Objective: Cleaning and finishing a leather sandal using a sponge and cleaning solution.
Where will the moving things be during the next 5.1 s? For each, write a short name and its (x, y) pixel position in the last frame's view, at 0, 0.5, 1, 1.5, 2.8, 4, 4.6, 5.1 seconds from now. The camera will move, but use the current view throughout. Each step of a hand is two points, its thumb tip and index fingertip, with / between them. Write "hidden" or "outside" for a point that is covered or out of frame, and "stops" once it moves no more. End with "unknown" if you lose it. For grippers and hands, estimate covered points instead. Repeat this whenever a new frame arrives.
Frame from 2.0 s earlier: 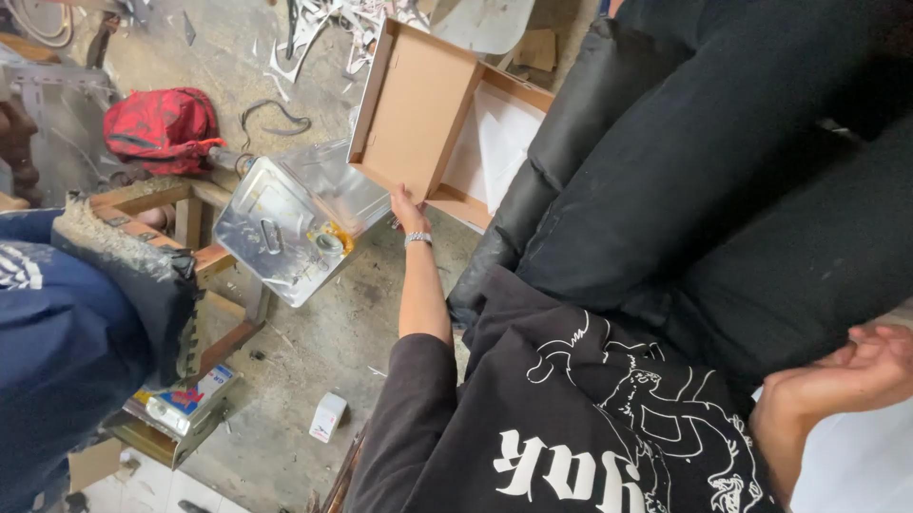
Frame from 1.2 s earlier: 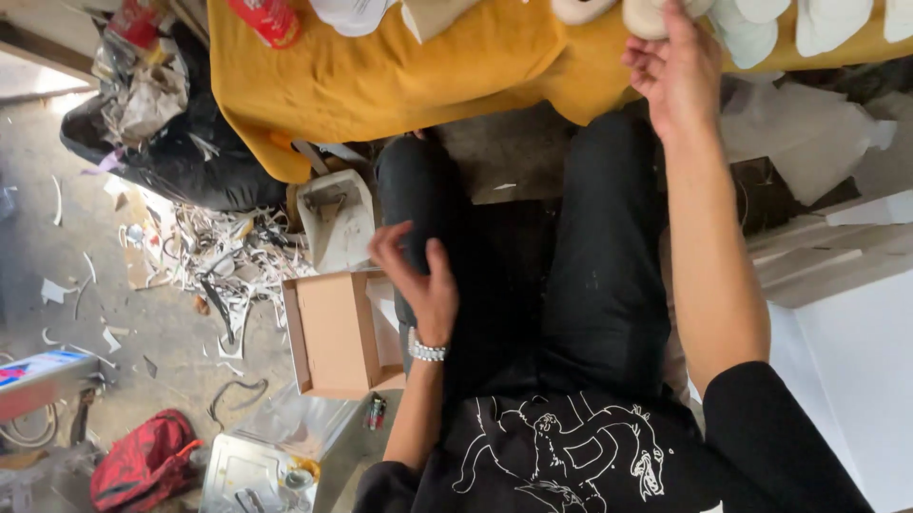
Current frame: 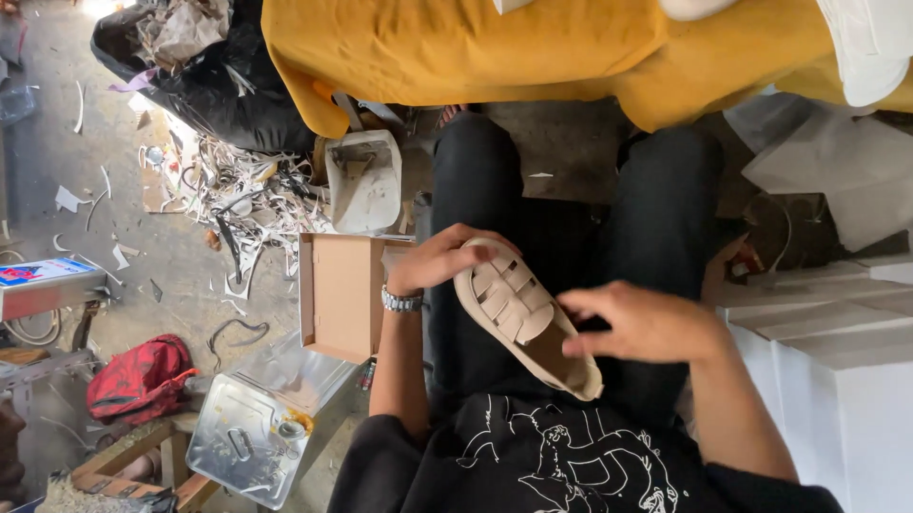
beige leather sandal: (525, 316) (556, 316) stops
beige sponge cloth: (511, 4) outside (744, 140) (606, 263) (656, 268) (620, 255) (613, 284) (620, 260)
left hand: (490, 241)/(519, 250) (501, 195)/(495, 169) (620, 258)/(626, 225) (620, 264)/(603, 263) (594, 247)/(605, 246) (561, 263)/(573, 242) (555, 272)/(536, 236) (558, 280)/(566, 251)
right hand: (563, 331)/(549, 284) outside (766, 134)/(773, 99) (642, 243)/(646, 187) (684, 240)/(667, 245) (636, 255)/(627, 228) (653, 261)/(663, 269) (625, 273)/(634, 243)

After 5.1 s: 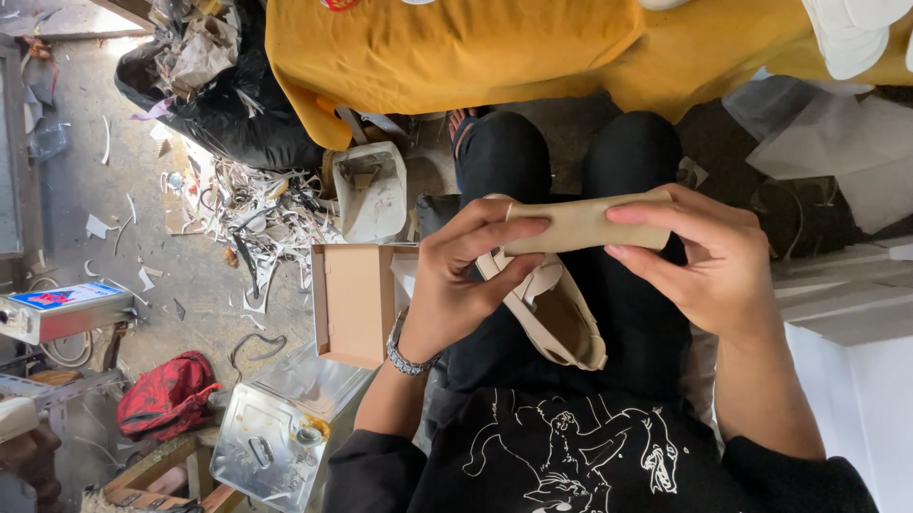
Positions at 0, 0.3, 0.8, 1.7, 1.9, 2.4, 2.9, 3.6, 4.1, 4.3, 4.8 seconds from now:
beige sponge cloth: (585, 224) (584, 219) (584, 214) (569, 215) (562, 216) (580, 233) (566, 242) (577, 263) (582, 257) (589, 254) (572, 250)
left hand: (540, 257)/(543, 226) (523, 241)/(541, 220) (515, 236)/(533, 211) (508, 232)/(518, 206) (510, 236)/(518, 212) (520, 248)/(531, 221) (513, 217)/(505, 201) (541, 270)/(564, 238) (549, 268)/(544, 229) (546, 278)/(539, 228) (518, 267)/(525, 232)
right hand: (606, 248)/(611, 216) (614, 228)/(614, 202) (622, 203)/(612, 200) (586, 249)/(605, 204) (595, 228)/(596, 204) (624, 220)/(617, 219) (608, 251)/(607, 250) (592, 291)/(569, 255) (610, 259)/(601, 248) (634, 251)/(663, 221) (598, 284)/(597, 241)

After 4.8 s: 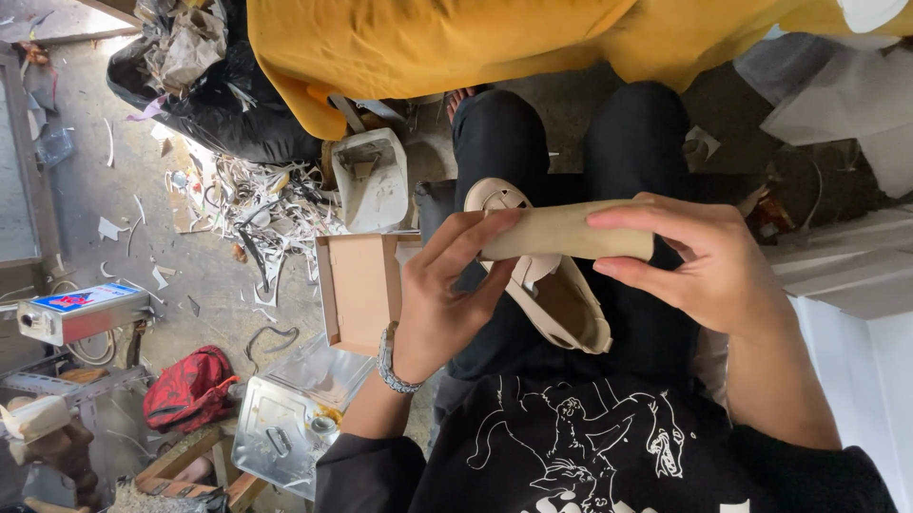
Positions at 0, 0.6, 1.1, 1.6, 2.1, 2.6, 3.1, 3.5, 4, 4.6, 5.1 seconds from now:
beige sponge cloth: (568, 232) (568, 240) (566, 225) (579, 205) (606, 203) (610, 174) (580, 204) (605, 222) (603, 211) (608, 150) (597, 81)
left hand: (512, 252)/(516, 217) (499, 255)/(514, 233) (521, 238)/(492, 207) (557, 223)/(537, 218) (604, 221)/(610, 225) (607, 230)/(615, 202) (599, 234)/(591, 231) (590, 229)/(579, 198) (589, 204)/(581, 198) (393, 8)/outside (477, 98)/(471, 33)
right hand: (598, 266)/(595, 221) (611, 240)/(599, 218) (605, 228)/(618, 212) (608, 204)/(631, 206) (609, 203)/(622, 193) (633, 208)/(640, 169) (614, 242)/(605, 191) (637, 213)/(610, 194) (594, 207)/(595, 205) (605, 149)/(621, 100) (590, 76)/(594, 59)

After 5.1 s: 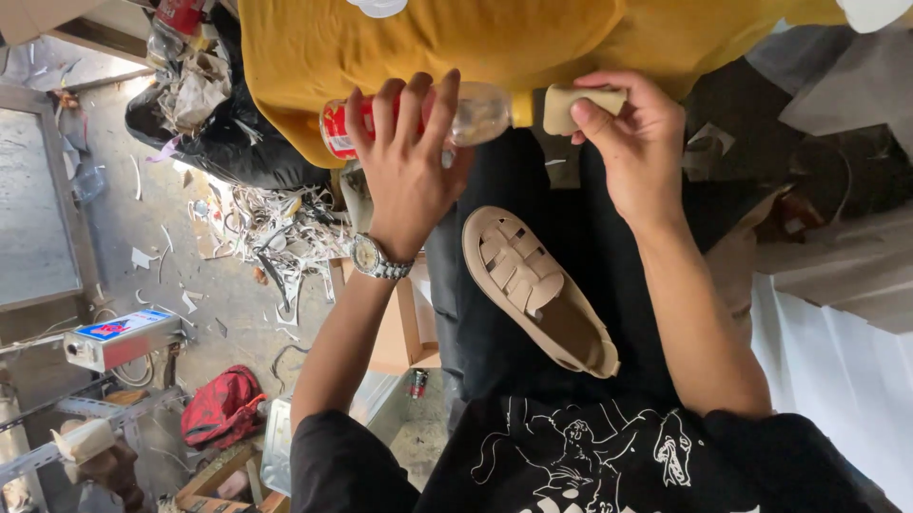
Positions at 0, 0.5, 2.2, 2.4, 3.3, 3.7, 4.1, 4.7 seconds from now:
beige leather sandal: (539, 291) (539, 291) (539, 291) (539, 291) (525, 290) (565, 300) (582, 280) (586, 291)
beige sponge cloth: (581, 110) (589, 129) (583, 132) (580, 132) (501, 182) (708, 199) (670, 209) (687, 195)
left hand: (465, 131)/(451, 72) (471, 128)/(489, 86) (362, 52)/(334, 66) (353, 68)/(325, 73) (575, 338)/(549, 282) (611, 377)/(589, 316) (596, 317)/(550, 278) (588, 246)/(610, 258)
right hand: (573, 106)/(577, 87) (572, 130)/(577, 112) (580, 130)/(582, 119) (577, 130)/(580, 119) (495, 182)/(500, 168) (699, 196)/(723, 179) (669, 204)/(681, 193) (681, 189)/(697, 179)

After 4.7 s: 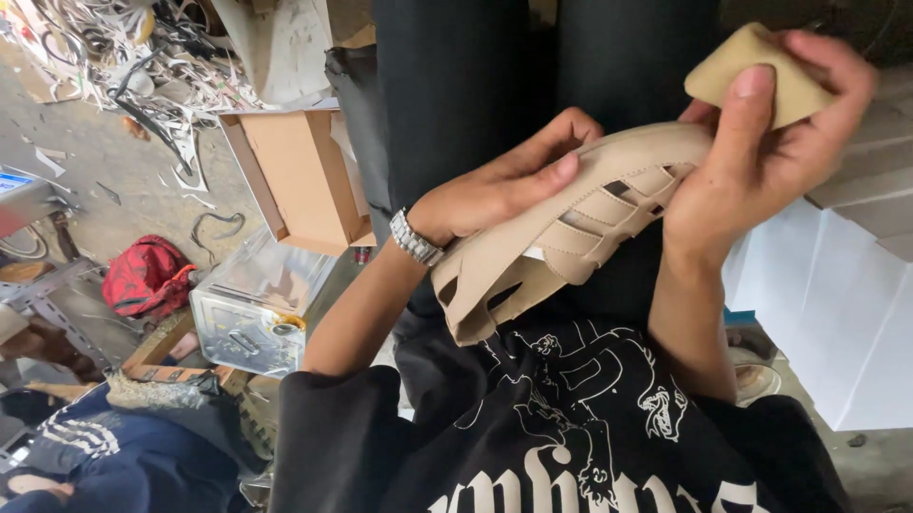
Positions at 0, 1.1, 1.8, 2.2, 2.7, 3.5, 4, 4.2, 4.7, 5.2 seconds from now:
beige leather sandal: (564, 221) (534, 217) (538, 240) (536, 289) (531, 271) (515, 259) (523, 293) (509, 286) (503, 256) (504, 249)
beige sponge cloth: (756, 80) (558, 284) (532, 316) (659, 283) (556, 294) (527, 341) (680, 291) (608, 308) (536, 297) (533, 256)
left hand: (577, 158)/(602, 166) (498, 239)/(510, 150) (481, 240)/(511, 164) (464, 232)/(533, 196) (481, 286)/(502, 189) (456, 254)/(491, 177) (449, 257)/(513, 197) (450, 287)/(501, 190) (463, 286)/(471, 185) (459, 266)/(467, 172)
right hand: (753, 69)/(781, 47) (533, 251)/(554, 245) (514, 314)/(521, 307) (618, 282)/(640, 245) (521, 278)/(541, 269) (504, 327)/(510, 315) (647, 298)/(659, 255) (570, 303)/(584, 283) (503, 278)/(517, 273) (498, 248)/(511, 246)

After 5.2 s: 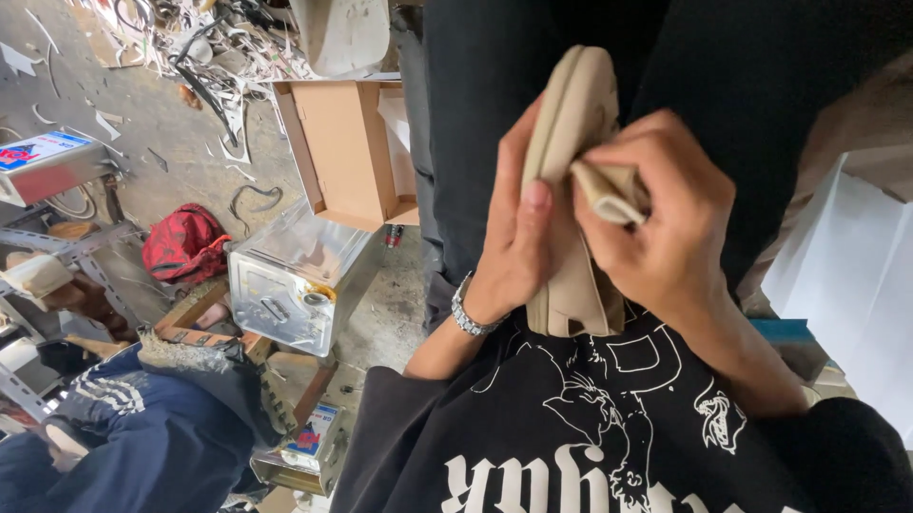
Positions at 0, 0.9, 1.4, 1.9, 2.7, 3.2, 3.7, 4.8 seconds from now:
beige leather sandal: (571, 192) (589, 258) (573, 214) (564, 196) (587, 273) (581, 278) (573, 277) (584, 285)
beige sponge cloth: (609, 191) (808, 181) (609, 268) (608, 247) (655, 252) (639, 249) (689, 207) (703, 151)
left hand: (533, 190)/(542, 104) (531, 183)/(596, 149) (523, 186)/(561, 118) (502, 175)/(530, 108) (533, 214)/(586, 221) (547, 231)/(606, 165) (518, 202)/(577, 200) (553, 216)/(603, 180)
right hand: (571, 181)/(585, 179) (792, 193)/(796, 151) (585, 242)/(602, 229) (619, 222)/(628, 206) (605, 243)/(623, 225) (583, 239)/(603, 217) (635, 214)/(652, 185) (645, 159)/(661, 145)

